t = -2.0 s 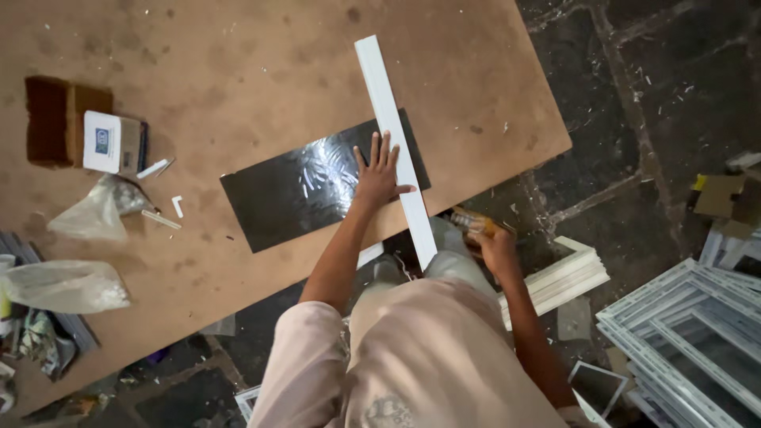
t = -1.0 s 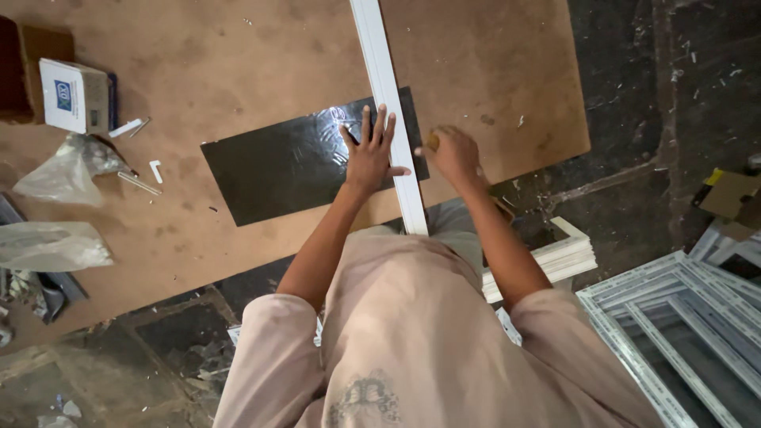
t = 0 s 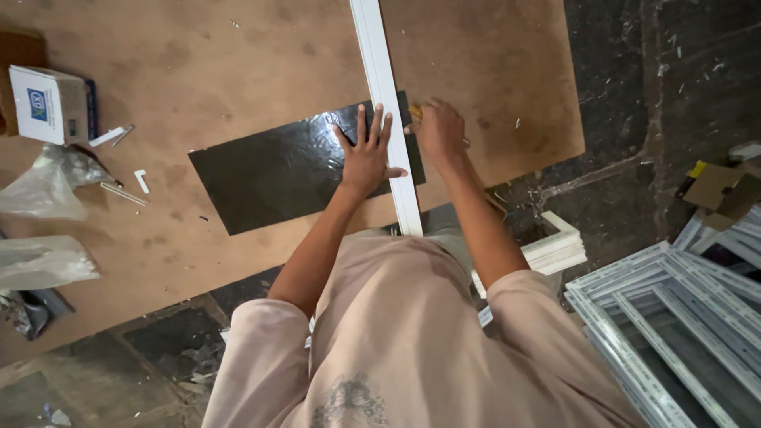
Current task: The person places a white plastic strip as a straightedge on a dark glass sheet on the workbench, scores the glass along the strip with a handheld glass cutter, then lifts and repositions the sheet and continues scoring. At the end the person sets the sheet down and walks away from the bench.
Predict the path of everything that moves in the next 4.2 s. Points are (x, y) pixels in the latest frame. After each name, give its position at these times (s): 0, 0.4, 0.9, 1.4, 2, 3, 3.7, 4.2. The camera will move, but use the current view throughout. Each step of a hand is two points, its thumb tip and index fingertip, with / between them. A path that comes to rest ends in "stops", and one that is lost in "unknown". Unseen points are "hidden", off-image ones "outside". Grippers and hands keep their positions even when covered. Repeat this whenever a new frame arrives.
white plastic strip: (388, 112) (395, 135) (409, 180) (404, 180) (411, 173) (413, 175) (417, 183) (420, 185)
yellow-handled glass cutter: (416, 113) (422, 103) (439, 176) (457, 258) (481, 249) (455, 250) (465, 241) (460, 258)
left hand: (405, 177)/(387, 115) (411, 197)/(395, 137) (429, 245)/(412, 185) (422, 241)/(401, 180) (433, 229)/(414, 163) (435, 228)/(412, 164) (436, 229)/(415, 168) (437, 230)/(417, 170)
right hand: (409, 125)/(419, 112) (416, 103)/(424, 99) (430, 182)/(441, 169) (446, 259)/(456, 254) (489, 237)/(471, 234) (446, 249)/(450, 231) (470, 245)/(465, 235) (453, 258)/(457, 242)

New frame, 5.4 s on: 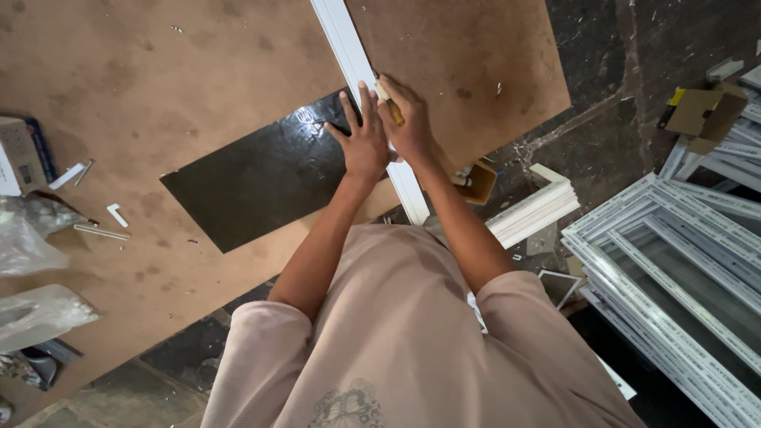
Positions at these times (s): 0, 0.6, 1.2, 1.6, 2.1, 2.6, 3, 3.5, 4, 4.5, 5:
white plastic strip: (371, 97) (367, 98) (368, 105) (368, 108) (368, 105) (416, 80) (449, 143) stops
dark glass sheet: (283, 165) (283, 165) (283, 165) (283, 165) (283, 165) (283, 165) (286, 160) (306, 184) stops
yellow-handled glass cutter: (389, 102) (385, 104) (404, 153) (416, 186) (444, 207) (480, 252) (495, 236) (459, 229) (440, 227) stops
left hand: (399, 154)/(373, 95) (382, 132)/(368, 89) (385, 138)/(366, 93) (398, 161)/(367, 94) (398, 166)/(369, 96) (407, 87)/(373, 45) (367, 144)/(339, 113) (395, 207)/(384, 172) (410, 230)/(390, 193) stops
right hand: (383, 100)/(383, 77) (377, 99)/(376, 82) (395, 149)/(394, 127) (410, 183)/(408, 162) (438, 203)/(436, 189) (468, 239)/(464, 222) (492, 237)/(482, 219) (469, 222)/(459, 218) (451, 219)/(441, 217) (451, 216)/(447, 217) (448, 219)/(440, 219)

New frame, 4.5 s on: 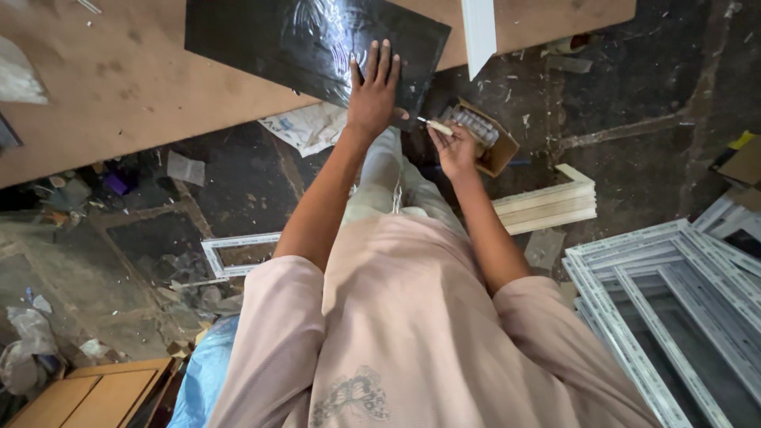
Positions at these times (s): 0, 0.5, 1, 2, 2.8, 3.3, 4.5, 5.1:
dark glass sheet: (316, 45) (315, 39) (316, 41) (311, 35) (295, 43) (295, 36) (279, 31) (285, 27)
yellow-handled glass cutter: (442, 128) (439, 134) (439, 130) (429, 152) (410, 140) (399, 137) stops
left hand: (406, 119)/(395, 55) (406, 119)/(396, 54) (398, 122)/(396, 56) (380, 124)/(384, 64) (351, 139)/(361, 80) (353, 132)/(361, 75) (354, 99)/(349, 60) (347, 126)/(356, 67)
right hand: (454, 122)/(449, 121) (449, 124)/(440, 122) (449, 123)/(444, 119) (444, 145)/(436, 139) (421, 131)/(418, 127) (412, 127)/(407, 124) (402, 123)/(403, 116) (407, 115)/(407, 107)

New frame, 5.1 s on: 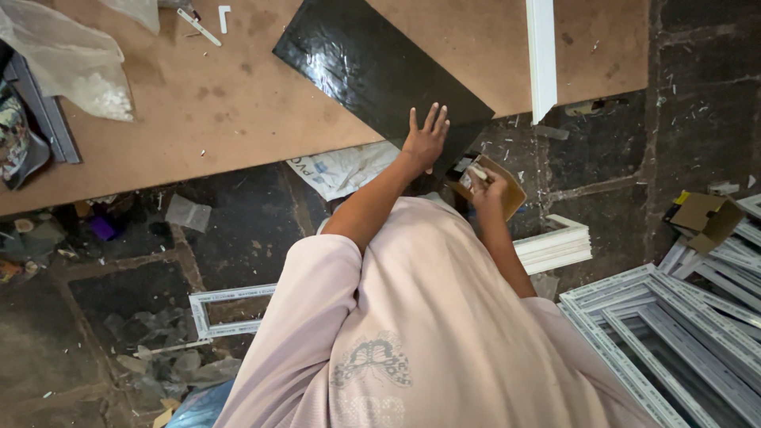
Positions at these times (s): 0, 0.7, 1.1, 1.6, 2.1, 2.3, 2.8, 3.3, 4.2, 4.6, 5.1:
dark glass sheet: (383, 81) (385, 80) (385, 83) (384, 81) (384, 81) (385, 77) (387, 75) (387, 75) (379, 80) (391, 90) (391, 96)
yellow-handled glass cutter: (478, 172) (488, 181) (486, 165) (498, 159) (502, 157) (491, 163) (501, 162) (493, 163) (493, 190) (480, 185) (438, 197)
left hand: (432, 163)/(451, 114) (430, 170)/(451, 115) (429, 172)/(449, 118) (429, 168)/(450, 116) (429, 170)/(449, 116) (429, 171)/(450, 116) (439, 151)/(454, 110) (437, 155)/(452, 111) (430, 187)/(438, 132) (390, 158)/(410, 125) (417, 178)/(422, 175)
right hand: (487, 156)/(483, 150) (496, 168)/(490, 162) (505, 159)/(499, 152) (507, 152)/(502, 147) (518, 147)/(514, 140) (500, 149)/(495, 141) (499, 145)/(499, 138) (501, 146)/(494, 138) (533, 176)/(496, 180) (498, 184)/(488, 184) (454, 208)/(446, 199)

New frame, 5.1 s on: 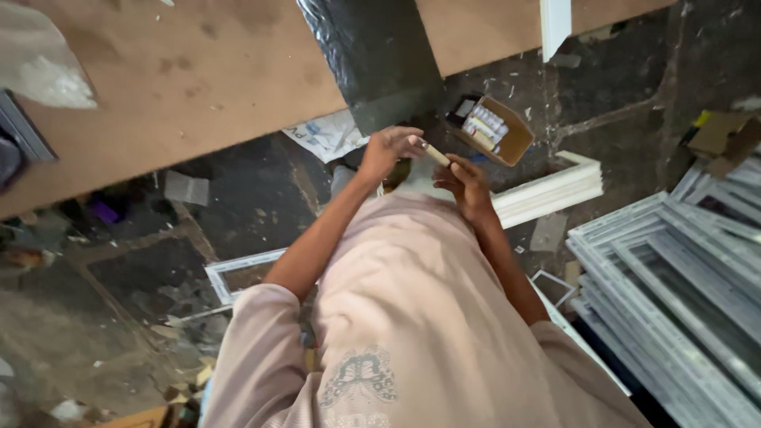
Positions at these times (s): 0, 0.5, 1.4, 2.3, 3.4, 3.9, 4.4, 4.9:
dark glass sheet: (375, 45) (369, 37) (367, 43) (355, 7) (382, 38) (379, 33) (377, 22) (374, 23)
yellow-handled glass cutter: (438, 156) (436, 165) (417, 173) (434, 142) (442, 120) (438, 128) (434, 118) (431, 117)
left hand: (412, 138)/(418, 133) (416, 140)/(424, 135) (388, 133)/(394, 132) (381, 116)/(380, 45) (382, 65)/(383, 26) (384, 62)/(385, 24) (387, 67)/(384, 26) (388, 53)/(382, 19)
right hand: (455, 167)/(446, 157) (449, 164)/(429, 175) (429, 176)/(419, 192) (431, 148)/(431, 151) (440, 128)/(440, 123) (436, 134)/(442, 129) (436, 129)/(439, 120) (429, 131)/(435, 116)

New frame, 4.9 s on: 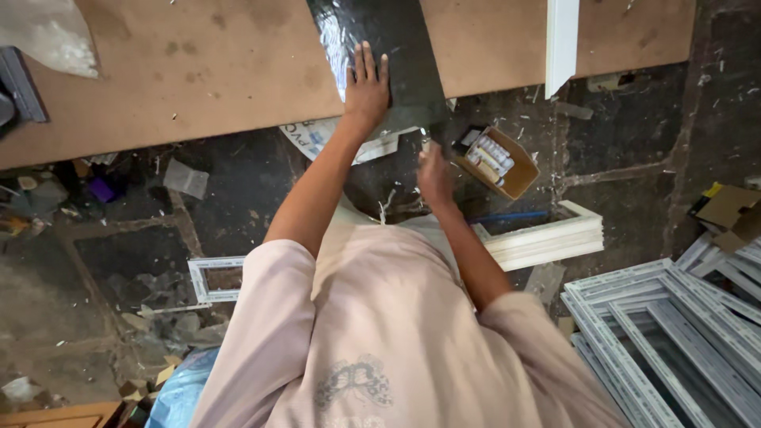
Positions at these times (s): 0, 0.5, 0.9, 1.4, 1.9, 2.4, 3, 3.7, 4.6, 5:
dark glass sheet: (377, 45) (376, 43) (376, 40) (376, 41) (375, 36) (374, 30) (377, 33) (378, 29) (375, 23) (377, 30)
yellow-handled glass cutter: (426, 146) (426, 145) (432, 146) (429, 150) (429, 146) (430, 142) (426, 149) (432, 165) stops
right hand: (422, 159)/(430, 146) (425, 153)/(430, 142) (430, 152)/(434, 139) (422, 158)/(429, 142) (427, 157)/(430, 137) (426, 154)/(429, 137) (425, 155)/(429, 146) (427, 166)/(430, 162) (426, 159)/(427, 163) (427, 153)/(428, 156)

